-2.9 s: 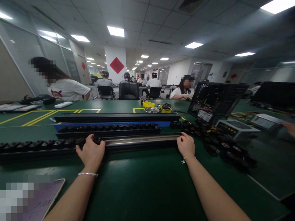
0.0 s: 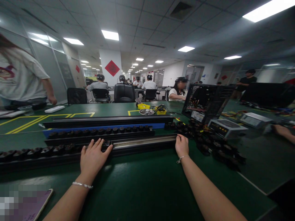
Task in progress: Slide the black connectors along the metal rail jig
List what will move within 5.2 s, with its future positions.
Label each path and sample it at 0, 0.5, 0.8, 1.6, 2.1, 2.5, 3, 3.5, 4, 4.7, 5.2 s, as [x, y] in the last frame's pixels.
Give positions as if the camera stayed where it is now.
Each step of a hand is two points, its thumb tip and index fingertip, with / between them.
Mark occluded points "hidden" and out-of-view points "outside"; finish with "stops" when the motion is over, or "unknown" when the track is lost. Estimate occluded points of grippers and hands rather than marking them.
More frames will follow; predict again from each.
black plastic connector: [106, 145] [108, 145] [109, 145] [112, 145] [114, 144] [114, 144] [115, 144] [116, 144] [117, 144] [119, 144] [121, 144]

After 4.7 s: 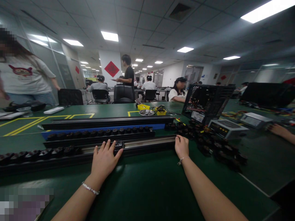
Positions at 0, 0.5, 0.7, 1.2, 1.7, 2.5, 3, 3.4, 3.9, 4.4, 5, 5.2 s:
black plastic connector: [119, 145] [122, 145] [123, 145] [124, 146] [126, 145] [129, 145] [131, 144] [133, 143] [134, 143] [135, 143] [139, 143] [139, 142]
left hand: [121, 150]/[115, 141] [123, 152]/[118, 142] [124, 152]/[118, 142] [125, 153]/[120, 142] [126, 154]/[122, 143] [126, 155]/[125, 144] [127, 155]/[126, 143] stops
right hand: [177, 137]/[176, 136] [177, 137]/[176, 136] [177, 137]/[176, 136] [177, 137]/[176, 136] [177, 138]/[176, 136] [161, 143]/[159, 136] [140, 153]/[138, 141] [129, 144]/[134, 139] [130, 144]/[134, 139] [133, 144]/[137, 139] [137, 143]/[140, 138] [138, 143]/[141, 138]

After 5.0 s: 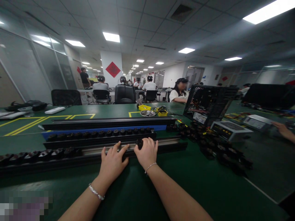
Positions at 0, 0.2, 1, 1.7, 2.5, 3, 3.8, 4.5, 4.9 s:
black plastic connector: [140, 144] [141, 144] [146, 143] [149, 142] [151, 142] [153, 141] [155, 141] [157, 140] [158, 141]
right hand: [138, 145]/[141, 140] [139, 145]/[142, 140] [144, 144]/[146, 140] [148, 144]/[149, 140] [149, 143]/[151, 138] [151, 143]/[154, 138] [153, 143]/[156, 139] [155, 143]/[158, 137] [156, 143]/[158, 136]

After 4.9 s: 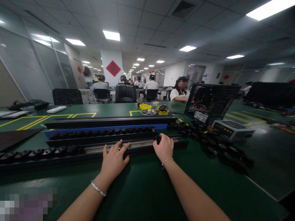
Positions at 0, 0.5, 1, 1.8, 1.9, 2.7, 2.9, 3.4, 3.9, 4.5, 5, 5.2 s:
black plastic connector: [159, 139] [161, 139] [162, 139] [164, 139] [164, 139] [167, 138] [167, 138] [168, 138] [169, 139] [172, 139] [174, 139] [176, 138]
right hand: [157, 141]/[159, 135] [159, 141]/[161, 135] [161, 141]/[163, 135] [162, 141]/[164, 135] [163, 141]/[165, 135] [165, 140]/[167, 135] [165, 140]/[167, 135] [165, 140]/[169, 135] [166, 140]/[169, 135] [168, 139]/[171, 136] [170, 139]/[174, 137] [172, 139]/[176, 136]

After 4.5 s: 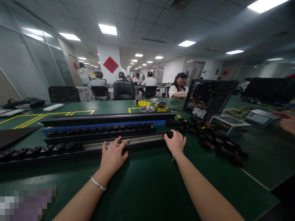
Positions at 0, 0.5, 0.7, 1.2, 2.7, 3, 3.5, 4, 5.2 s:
black plastic connector: [170, 134] [173, 134] [175, 134] [177, 133] [181, 132] [182, 132] [185, 132] [187, 132] [209, 133]
right hand: [166, 135]/[170, 131] [169, 134]/[172, 132] [170, 134]/[174, 132] [172, 134]/[176, 131] [177, 133]/[180, 131] [179, 133]/[183, 130] [181, 133]/[185, 131] [183, 133]/[187, 130] [204, 135]/[212, 131]

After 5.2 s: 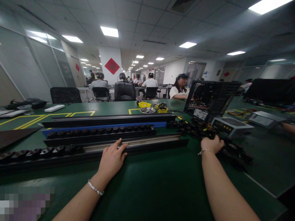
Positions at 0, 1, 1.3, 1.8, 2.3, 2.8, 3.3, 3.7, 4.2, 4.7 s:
black plastic connector: [79, 149] [79, 149] [79, 149] hidden hidden hidden [89, 149] [95, 145] [99, 145] [99, 145]
left hand: [124, 153]/[127, 144] [122, 147]/[122, 142] [109, 143]/[105, 135] [91, 144]/[84, 140] [91, 144]/[79, 137] [88, 145]/[81, 139] [93, 144]/[85, 137] [97, 143]/[89, 136] [103, 143]/[92, 136] [104, 144]/[92, 140]
right hand: [205, 138]/[214, 134] [189, 132]/[186, 128] [175, 136]/[172, 134] stops

